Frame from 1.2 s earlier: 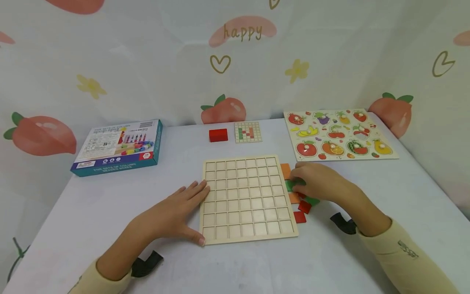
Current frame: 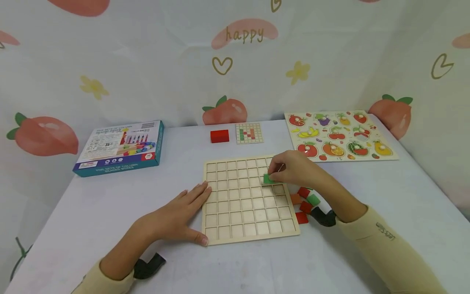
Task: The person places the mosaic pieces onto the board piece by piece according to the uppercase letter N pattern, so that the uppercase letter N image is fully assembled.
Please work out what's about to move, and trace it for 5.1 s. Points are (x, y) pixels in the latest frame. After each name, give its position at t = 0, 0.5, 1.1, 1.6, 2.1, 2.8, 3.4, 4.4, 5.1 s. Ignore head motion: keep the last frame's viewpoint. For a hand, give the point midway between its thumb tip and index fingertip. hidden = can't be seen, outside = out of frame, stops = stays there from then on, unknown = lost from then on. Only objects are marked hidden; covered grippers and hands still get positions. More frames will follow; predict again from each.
green square mosaic tile: (269, 180) (244, 179) (224, 181) (222, 185) stops
right hand: (269, 179) (243, 178) (223, 180) (221, 184) (222, 183) (293, 176) (296, 179) (299, 177) (289, 178)

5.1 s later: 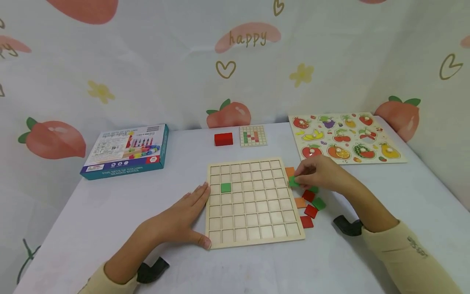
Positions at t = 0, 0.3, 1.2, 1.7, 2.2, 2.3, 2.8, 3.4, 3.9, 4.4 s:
green square mosaic tile: (293, 182) (279, 186) (236, 192) (226, 194) (225, 198) stops
right hand: (294, 182) (279, 185) (236, 190) (226, 193) (225, 199) (225, 199) (240, 186) (302, 185) (313, 192) (314, 192)

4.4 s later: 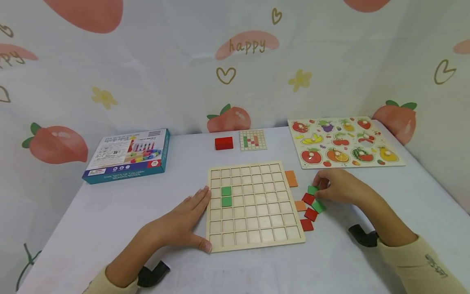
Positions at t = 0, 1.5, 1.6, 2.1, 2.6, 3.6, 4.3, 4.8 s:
green square mosaic tile: (312, 190) (290, 190) (286, 191) (273, 190) (254, 196) (227, 213) stops
right hand: (313, 195) (290, 190) (287, 191) (273, 189) (254, 196) (226, 211) (235, 208) (298, 203)

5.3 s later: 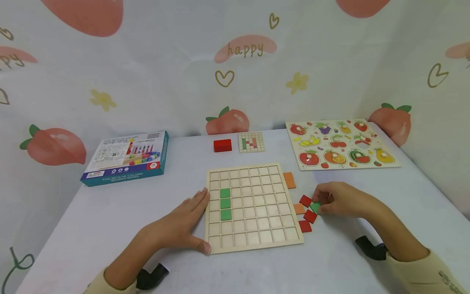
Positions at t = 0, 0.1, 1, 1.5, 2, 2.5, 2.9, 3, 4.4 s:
green square mosaic tile: (316, 207) (316, 208) (311, 204) (295, 207) (272, 215) (249, 221) (232, 224) (230, 224) (226, 227)
right hand: (315, 211) (316, 212) (311, 203) (295, 207) (272, 214) (249, 220) (232, 223) (229, 223) (301, 205)

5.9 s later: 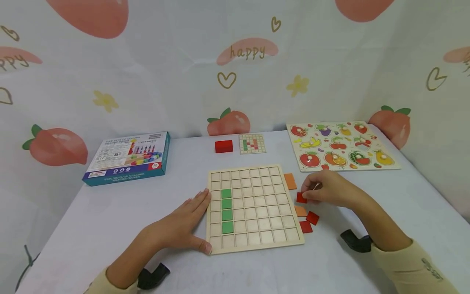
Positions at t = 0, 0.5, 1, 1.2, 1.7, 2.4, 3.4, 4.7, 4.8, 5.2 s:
red square mosaic tile: (302, 198) (280, 195) (256, 197) (248, 197) (237, 198) (238, 203) stops
red square mosaic tile: (306, 227) (306, 227) hidden hidden hidden hidden (303, 225) (298, 212) (293, 210) (276, 207)
right hand: (300, 197) (280, 195) (256, 196) (248, 196) (237, 197) (247, 193) (304, 226) (297, 213) (293, 211) (277, 207)

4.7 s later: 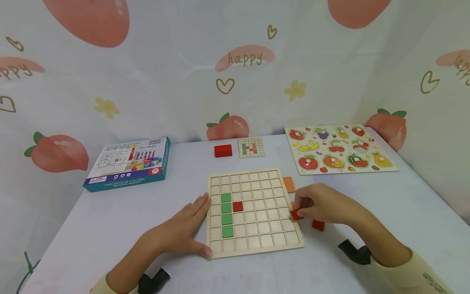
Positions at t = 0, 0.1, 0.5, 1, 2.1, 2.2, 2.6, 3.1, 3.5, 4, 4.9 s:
red square mosaic tile: (297, 215) (292, 213) (276, 211) (253, 212) (250, 216) stops
red square mosaic tile: (318, 225) (318, 225) (318, 225) (318, 225) (318, 225) (318, 225) (318, 225) (316, 222) (314, 225) (295, 218) (272, 218)
right hand: (296, 216) (292, 214) (276, 211) (253, 211) (262, 211) (270, 211) (307, 221) (313, 228) (312, 227) (293, 218) (270, 218)

